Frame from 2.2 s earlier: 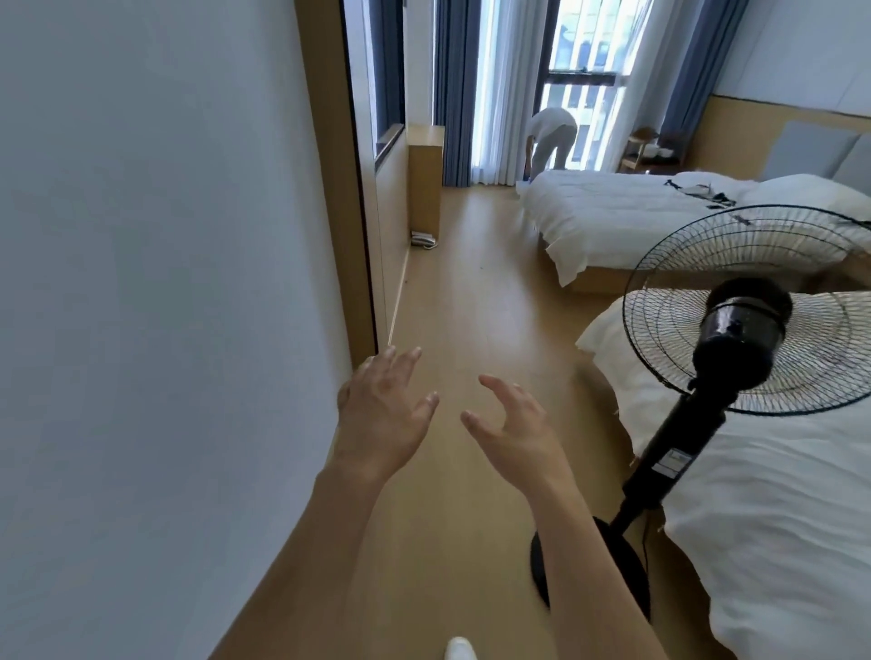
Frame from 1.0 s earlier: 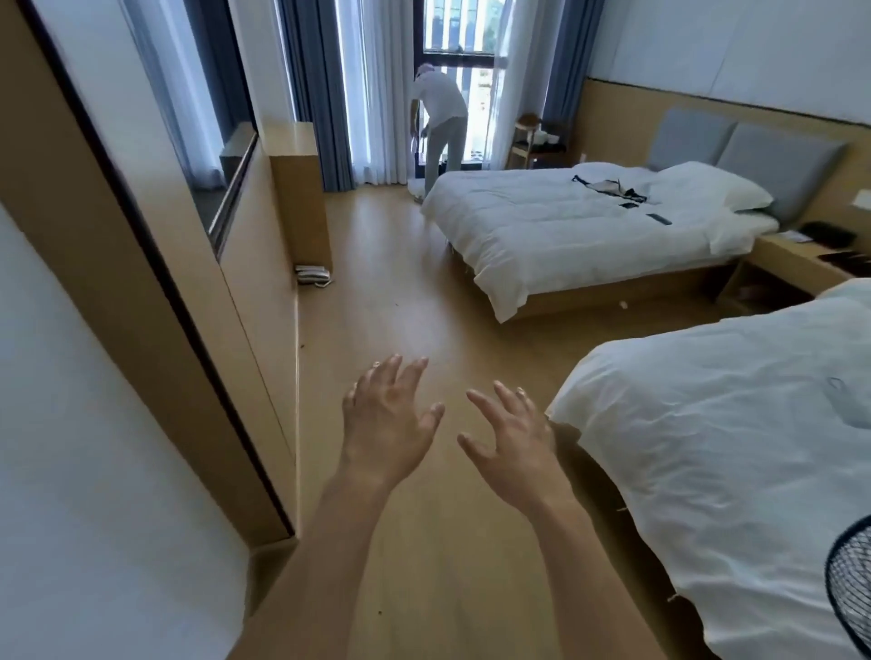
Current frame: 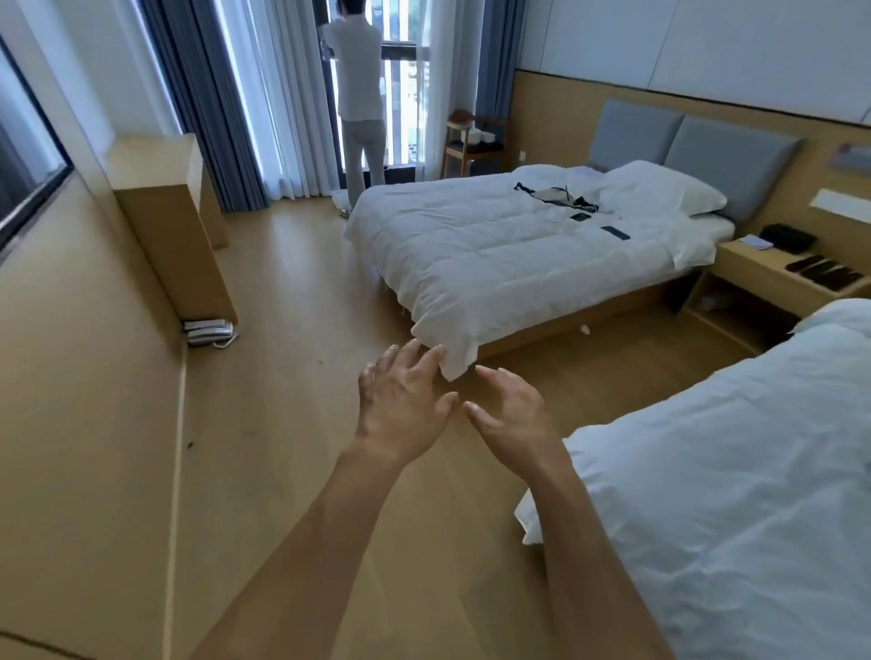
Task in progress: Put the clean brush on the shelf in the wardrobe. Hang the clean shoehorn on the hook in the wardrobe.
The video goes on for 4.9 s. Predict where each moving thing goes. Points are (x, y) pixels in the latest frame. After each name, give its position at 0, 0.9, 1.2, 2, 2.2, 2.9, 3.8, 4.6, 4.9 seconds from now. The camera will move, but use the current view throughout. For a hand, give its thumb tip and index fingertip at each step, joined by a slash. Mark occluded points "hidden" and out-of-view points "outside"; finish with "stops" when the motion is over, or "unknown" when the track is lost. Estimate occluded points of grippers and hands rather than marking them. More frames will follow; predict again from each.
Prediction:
left hand: (457, 390)/(441, 341) (523, 248)/(526, 226) (545, 241)/(547, 222) (639, 212)/(643, 198) (663, 207)/(671, 194) (730, 202)/(739, 193) (811, 199)/(814, 193) (819, 223)/(818, 222) (819, 241)/(809, 242)
right hand: (464, 401)/(476, 364) (529, 259)/(549, 252) (547, 248)/(567, 243) (638, 219)/(656, 215) (664, 210)/(683, 207) (729, 202)/(747, 202) (814, 200)/(828, 200) (837, 230)/(845, 234) (845, 254)/(852, 260)

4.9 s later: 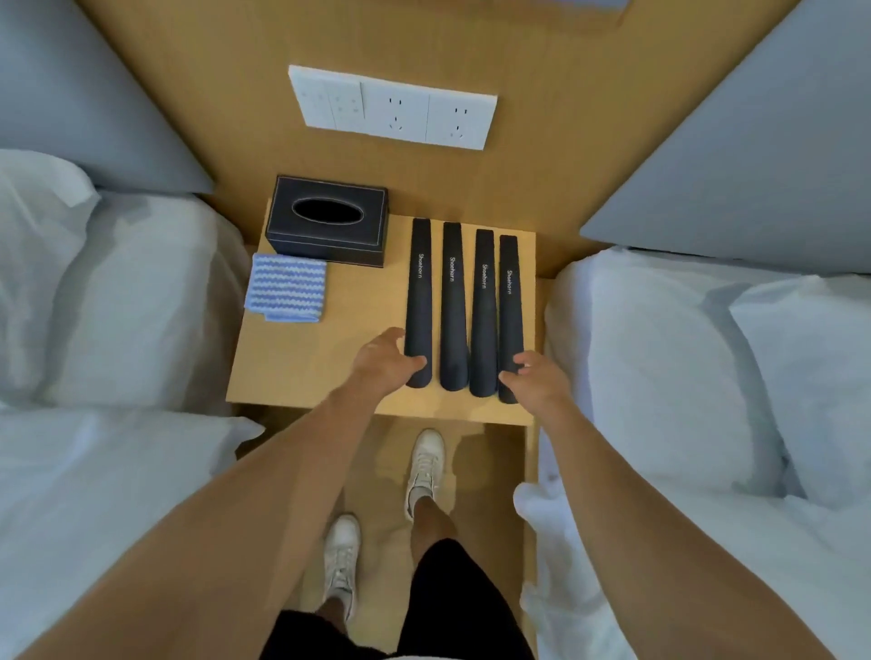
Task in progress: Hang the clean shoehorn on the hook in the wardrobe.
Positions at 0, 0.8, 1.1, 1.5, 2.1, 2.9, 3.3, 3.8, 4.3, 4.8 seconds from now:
black shoehorn: (419, 301) (420, 297) (426, 292) (490, 250) (818, 169) hidden hidden hidden hidden hidden
black shoehorn: (510, 317) (504, 314) (520, 305) (574, 277) outside hidden hidden hidden hidden hidden
left hand: (424, 356)/(400, 330) (412, 328)/(404, 328) (410, 323)/(409, 326) (447, 289)/(448, 292) (683, 283)/(717, 233) unknown
right hand: (501, 371)/(514, 355) (514, 339)/(514, 332) (524, 333)/(530, 325) (561, 322)/(569, 318) (807, 399)/(869, 374) unknown

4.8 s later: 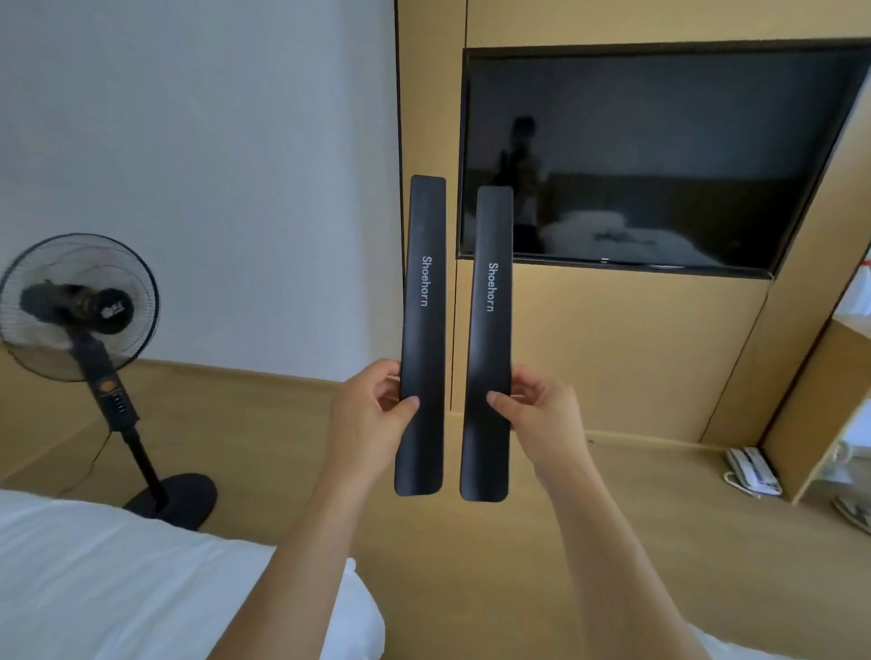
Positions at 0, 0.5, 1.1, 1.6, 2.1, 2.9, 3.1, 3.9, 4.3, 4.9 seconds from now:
black shoehorn: (425, 335) (465, 265) (429, 223) (358, 216) (308, 195) (217, 184) (194, 186) (82, 186) (25, 186) outside
black shoehorn: (490, 343) (503, 270) (453, 230) (379, 218) (323, 199) (233, 185) (210, 190) (99, 188) (44, 188) outside
left hand: (414, 399)/(418, 380) (462, 308)/(464, 294) (427, 251)/(426, 244) (359, 239)/(359, 230) (313, 216)/(313, 207) (223, 202)/(222, 194) (200, 203)/(200, 194) (94, 200)/(89, 195) (37, 200)/(31, 196) outside
right hand: (491, 398)/(485, 372) (508, 307)/(503, 290) (455, 254)/(451, 244) (383, 238)/(380, 229) (331, 216)/(327, 209) (242, 200)/(237, 195) (218, 202)/(214, 198) (109, 199)/(104, 195) (55, 199)/(49, 195) outside

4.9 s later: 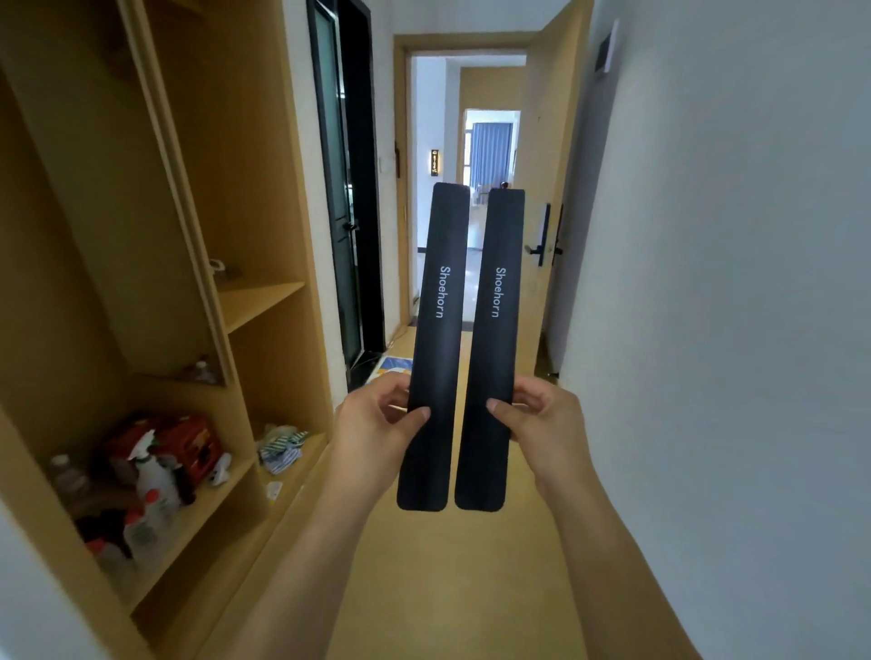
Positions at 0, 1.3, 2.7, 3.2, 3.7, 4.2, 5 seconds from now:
black shoehorn: (438, 346) (343, 212) (196, 170) (119, 149) (56, 127) (49, 126) (78, 124)
black shoehorn: (494, 350) (366, 221) (210, 176) (155, 153) (146, 152) stops
left hand: (426, 409)/(428, 389) (344, 243)/(344, 233) (199, 193)/(201, 185) (122, 170)/(130, 167) (62, 145)/(62, 144) (56, 147)/(51, 148) (113, 154)/(109, 154)
right hand: (488, 401)/(487, 380) (371, 242)/(366, 235) (216, 195)/(214, 188) (159, 173)/(161, 166) (151, 171)/(150, 164) stops

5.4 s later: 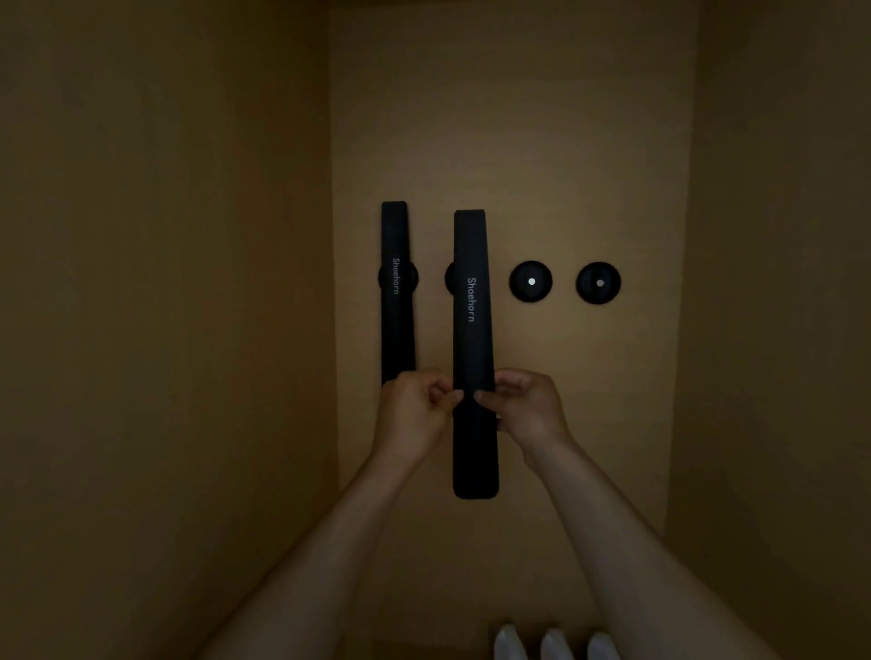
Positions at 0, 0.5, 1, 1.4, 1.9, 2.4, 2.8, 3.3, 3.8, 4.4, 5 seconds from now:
black shoehorn: (474, 352) (466, 323) (464, 351) (464, 317) (465, 315) (463, 319) (463, 319) (463, 319) (463, 319) (463, 319) hidden
left hand: (458, 391)/(456, 401) (446, 354)/(445, 369) (440, 363)/(447, 372) (442, 331)/(450, 338) (447, 335)/(443, 345) (457, 352)/(451, 354) (498, 417)/(480, 384) (505, 623)/(473, 532) outside unknown
right hand: (475, 398)/(473, 384) (515, 400)/(511, 379) (540, 409)/(532, 388) (540, 414)/(530, 392) (540, 412)/(528, 393) (533, 421)/(524, 402) (523, 455)/(524, 441) outside/(563, 584) outside unknown

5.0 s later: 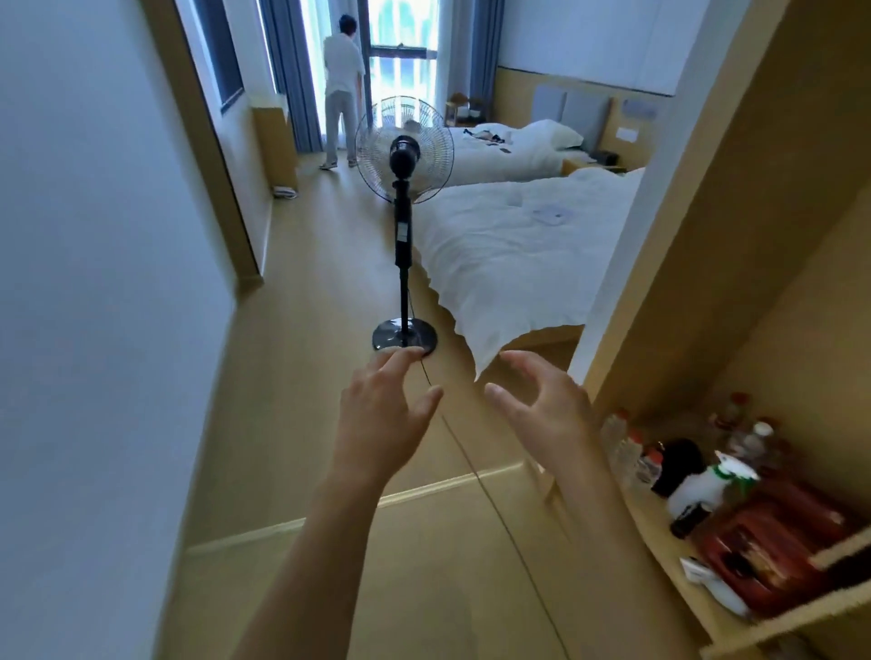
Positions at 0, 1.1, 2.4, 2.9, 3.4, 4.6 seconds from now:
left hand: (440, 388)/(424, 349) (293, 206)/(281, 196) (290, 116)/(287, 106) (305, 104)/(303, 96) (317, 105)/(317, 99) (400, 93)/(403, 90)
right hand: (486, 382)/(499, 347) (308, 208)/(315, 198) (295, 122)/(298, 117) (310, 108)/(316, 104) (322, 109)/(328, 107) (402, 97)/(409, 95)

